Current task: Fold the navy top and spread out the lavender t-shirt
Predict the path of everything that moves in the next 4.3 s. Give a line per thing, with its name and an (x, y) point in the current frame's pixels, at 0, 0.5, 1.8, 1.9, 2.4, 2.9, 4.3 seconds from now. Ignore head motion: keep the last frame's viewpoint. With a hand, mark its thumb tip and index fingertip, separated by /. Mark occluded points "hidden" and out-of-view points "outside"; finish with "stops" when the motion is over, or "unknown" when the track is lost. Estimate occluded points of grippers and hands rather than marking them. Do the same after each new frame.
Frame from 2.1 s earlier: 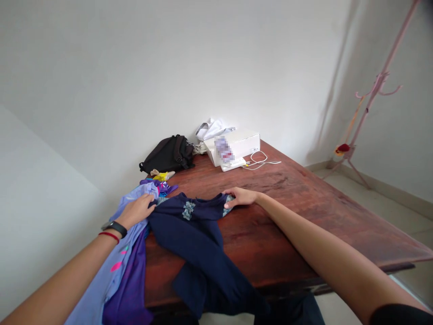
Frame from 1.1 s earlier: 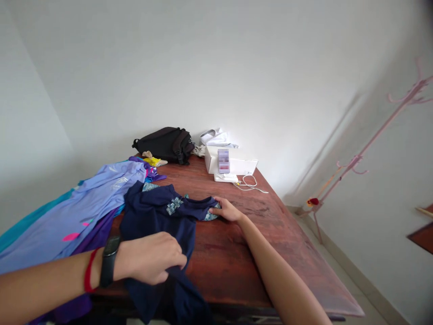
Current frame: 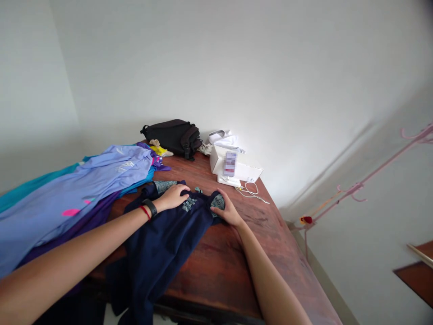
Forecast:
navy top with patterned shoulders: (166, 242) (171, 243) (162, 248) (162, 249) (168, 252) stops
right hand: (213, 208)/(216, 189) (229, 198)/(229, 183) (195, 227)/(196, 224) (196, 225)/(196, 222) (219, 207)/(216, 203) (202, 210)/(204, 201) (197, 250)/(183, 230)

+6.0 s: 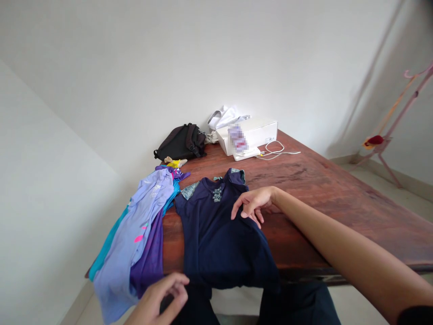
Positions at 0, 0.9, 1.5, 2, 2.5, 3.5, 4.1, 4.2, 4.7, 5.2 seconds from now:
navy top with patterned shoulders: (220, 235) (223, 239) (219, 236) (229, 239) (229, 241) (234, 235) stops
left hand: (183, 277)/(186, 271) (177, 232)/(180, 232) (197, 186)/(198, 181) (202, 188)/(201, 178) (200, 190)/(190, 177) (189, 188)/(187, 179) (187, 183)/(187, 179) (188, 185)/(189, 181) (192, 186)/(191, 183) (196, 184)/(197, 180)
right hand: (243, 219)/(232, 220) (243, 205)/(251, 208) (238, 180)/(235, 179) (239, 187)/(238, 180) (253, 184)/(247, 179) (259, 168)/(255, 166) (234, 195)/(232, 184) stops

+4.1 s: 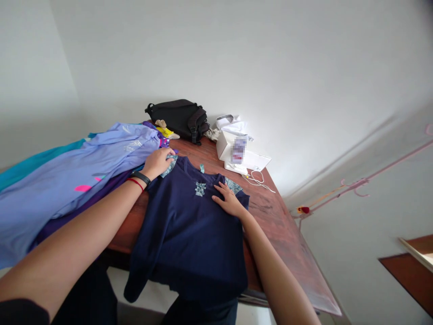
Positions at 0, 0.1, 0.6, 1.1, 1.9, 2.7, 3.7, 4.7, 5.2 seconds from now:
left hand: (173, 160)/(175, 156) (172, 162)/(175, 159) (176, 166)/(175, 162) (184, 166)/(185, 163) (197, 188)/(200, 180) (198, 188)/(200, 180) unknown

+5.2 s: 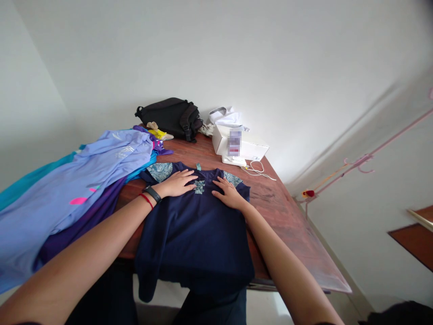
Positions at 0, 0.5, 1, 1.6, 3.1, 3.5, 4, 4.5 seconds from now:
left hand: (196, 186)/(198, 178) (196, 186)/(198, 178) (197, 184)/(199, 178) (198, 187)/(199, 178) (192, 180)/(190, 171) (192, 180)/(190, 171) unknown
right hand: (212, 192)/(212, 181) (212, 193)/(212, 181) (212, 192)/(212, 182) (212, 192)/(212, 181) (222, 184)/(227, 177) (225, 182)/(231, 176) (226, 182)/(232, 176) unknown

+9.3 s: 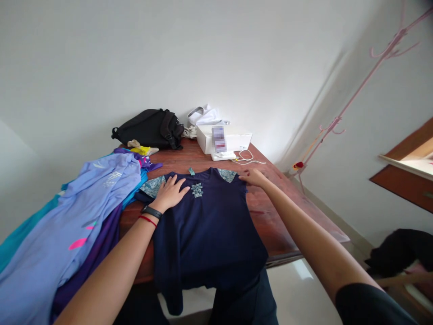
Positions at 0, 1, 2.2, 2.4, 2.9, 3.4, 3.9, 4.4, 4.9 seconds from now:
left hand: (189, 187)/(184, 179) (158, 211)/(152, 198) (148, 276)/(132, 289) (131, 281)/(126, 280) (149, 197)/(137, 203) (149, 185)/(147, 189) (151, 185)/(146, 191) (154, 190)/(145, 199) (159, 187)/(156, 192)

